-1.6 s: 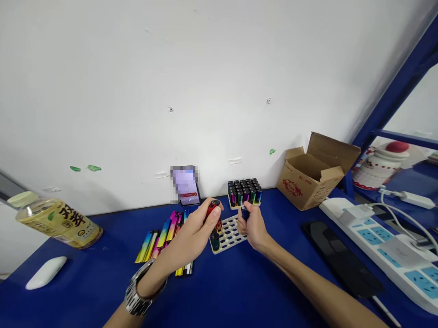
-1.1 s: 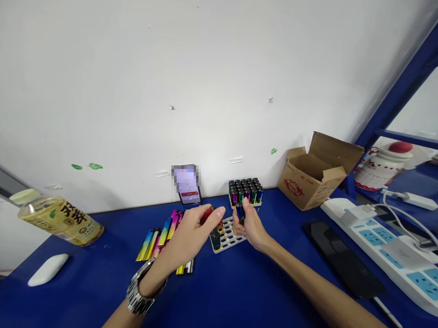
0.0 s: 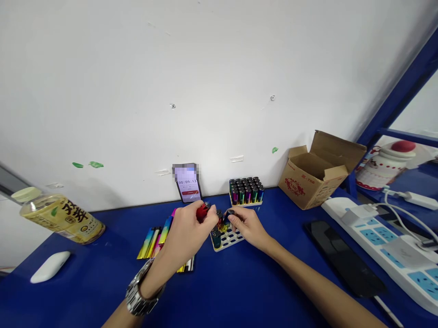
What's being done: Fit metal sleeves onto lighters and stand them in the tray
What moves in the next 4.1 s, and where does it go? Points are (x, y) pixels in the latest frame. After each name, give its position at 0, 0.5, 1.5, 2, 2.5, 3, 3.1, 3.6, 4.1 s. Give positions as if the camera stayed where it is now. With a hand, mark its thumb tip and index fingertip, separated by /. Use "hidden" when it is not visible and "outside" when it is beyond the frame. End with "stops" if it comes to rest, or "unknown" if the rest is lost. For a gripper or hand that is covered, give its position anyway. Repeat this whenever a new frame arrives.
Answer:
red and gold lighter: (203, 212) (212, 206) (227, 232) hidden hidden hidden hidden (223, 232) (223, 232)
silver and gold lighter: hidden hidden (192, 253) (202, 253) (203, 236) (230, 206) (237, 201) (241, 205) (241, 207)
silver and gold lighter: hidden hidden (198, 255) (193, 249) (207, 231) (221, 212) (224, 208) (200, 198) (201, 200)
left hand: (214, 207)/(199, 222) (216, 209)/(211, 210) (194, 263)/(187, 267) (190, 260)/(189, 256) (195, 249)/(196, 238) (223, 226)/(226, 223) (220, 221)/(222, 218) (200, 205)/(199, 201) (201, 207)/(199, 202)
right hand: (227, 214)/(225, 220) (221, 221)/(230, 230) (237, 231)/(233, 240) (219, 233)/(235, 236) (201, 248)/(211, 256) (227, 209)/(228, 216) (239, 198)/(238, 202) (240, 195)/(242, 215) (238, 197)/(242, 217)

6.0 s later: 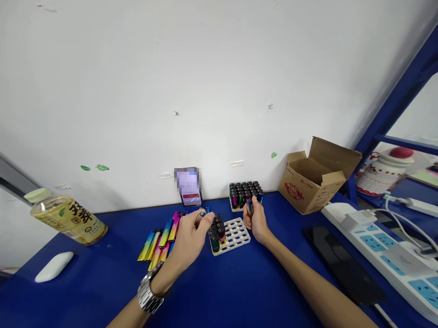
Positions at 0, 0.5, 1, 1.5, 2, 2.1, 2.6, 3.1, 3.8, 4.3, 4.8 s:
silver and gold lighter: (249, 209) (248, 207) (227, 234) hidden hidden hidden hidden hidden hidden hidden hidden
silver and gold lighter: (203, 216) (201, 215) (198, 213) (216, 223) (230, 212) (229, 213) (227, 221) stops
blue and yellow gradient lighter: hidden hidden hidden hidden hidden hidden hidden hidden (193, 209) (209, 209) (211, 216)
blue and yellow gradient lighter: (207, 216) (207, 216) (207, 216) (207, 216) (207, 216) (207, 216) (207, 216) (207, 214) (223, 183) (244, 216) (244, 215)
left hand: (211, 214)/(199, 228) (211, 217)/(199, 226) (211, 212)/(200, 219) (217, 229)/(216, 228) (192, 221)/(195, 221) (191, 221)/(193, 223) (200, 225)/(194, 226) (199, 235)/(197, 244) (197, 214)/(195, 213) (219, 204)/(213, 219) (217, 210)/(208, 226)
right hand: (252, 195)/(245, 213) (248, 198)/(243, 205) (229, 230)/(227, 241) (223, 229)/(216, 215) (235, 205)/(232, 205) (234, 208)/(230, 208) (229, 215)/(222, 218) (210, 207)/(215, 209) (221, 177)/(222, 181) (240, 216)/(239, 216) (239, 216)/(239, 216)

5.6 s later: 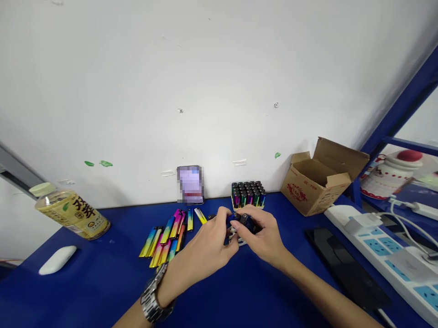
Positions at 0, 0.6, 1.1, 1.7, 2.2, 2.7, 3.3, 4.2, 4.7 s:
blue and yellow gradient lighter: (246, 222) (246, 221) (238, 213) (234, 218) (213, 212) (208, 215) (214, 216) (236, 222) (234, 225)
left hand: (235, 234)/(234, 224) (208, 215)/(209, 220) (216, 212)/(220, 213) (233, 216)/(235, 214) (211, 200)/(215, 209) (220, 208)/(209, 224) (225, 213)/(213, 223) (180, 218)/(169, 222) (177, 223)/(172, 224)
right hand: (234, 221)/(234, 220) (234, 222)/(234, 222) (233, 219)/(237, 218) (244, 195)/(229, 187) (245, 201)/(238, 199) (240, 206)/(235, 206) (242, 206)/(237, 207) (237, 225)/(234, 225) (246, 224)/(236, 225)

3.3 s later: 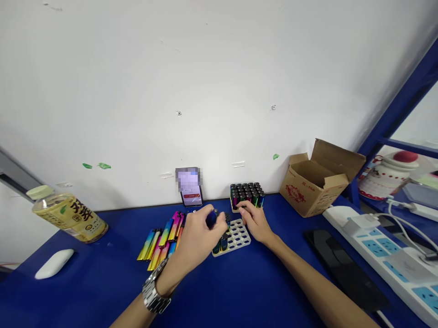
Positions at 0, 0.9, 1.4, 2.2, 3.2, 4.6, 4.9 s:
blue and yellow gradient lighter: (212, 219) (234, 224) (233, 227) hidden hidden hidden hidden
pink and gold gradient lighter: hidden hidden hidden (212, 205) (248, 212) (250, 200) (249, 208)
blue and gold lighter: hidden hidden hidden (205, 208) (208, 197) (220, 209) (227, 217)
left hand: (223, 215)/(211, 225) (178, 221)/(167, 224) (175, 225)/(171, 226) (213, 211)/(214, 210) (218, 194)/(215, 197) (225, 215)/(220, 217) (226, 224)/(234, 205)
right hand: (241, 208)/(236, 209) (236, 227)/(232, 227) (245, 226)/(235, 227) (228, 211)/(222, 204) (244, 201)/(246, 210) (240, 202)/(240, 206) (233, 211)/(233, 213)

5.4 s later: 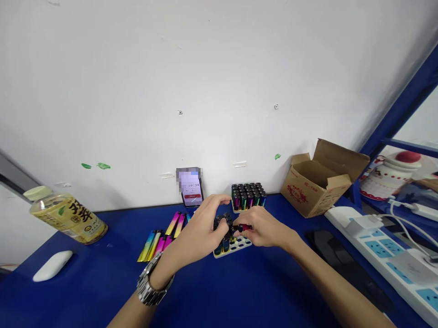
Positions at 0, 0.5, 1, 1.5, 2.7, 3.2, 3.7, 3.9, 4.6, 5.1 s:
pink and gold gradient lighter: (243, 228) (242, 227) (244, 215) (229, 212) (209, 219) (210, 218) (216, 218) (225, 217) (237, 244) (234, 237)
left hand: (222, 217)/(232, 200) (224, 216)/(232, 201) (236, 216)/(236, 215) (228, 204)/(222, 211) (221, 219)/(206, 231) (219, 219)/(205, 229) (226, 217)/(211, 227) (230, 222)/(223, 223) (181, 217)/(177, 218) (183, 221)/(177, 221)
right hand: (239, 230)/(241, 237) (233, 237)/(246, 239) (243, 232)/(238, 219) (228, 226)/(234, 213) (238, 209)/(241, 221) (237, 211)/(241, 222) (237, 210)/(240, 219) (233, 216)/(233, 216) (247, 233)/(241, 238) (247, 237)/(232, 239)

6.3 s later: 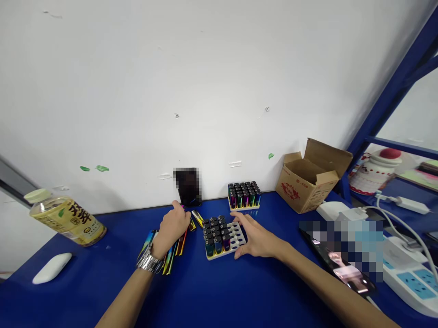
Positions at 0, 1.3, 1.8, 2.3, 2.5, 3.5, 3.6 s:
white perforated lighter tray: (225, 240) (218, 246) stops
pink and gold gradient lighter: hidden (204, 197) (206, 206) (206, 207) (215, 205) (225, 220) (224, 221)
blue and yellow gradient lighter: hidden (230, 207) (229, 207) (234, 210) (236, 209) (240, 211) (238, 212)
left hand: (186, 212)/(182, 212) (213, 194)/(210, 204) (214, 201)/(202, 215) (214, 202)/(203, 215) (219, 214)/(215, 214) (181, 194)/(183, 190) (181, 194)/(184, 191)
right hand: (234, 260)/(230, 214) (227, 210)/(224, 206) (226, 212)/(224, 211) (232, 215)/(230, 215) (221, 209)/(220, 206) (227, 212)/(227, 213) (226, 215)/(225, 215)

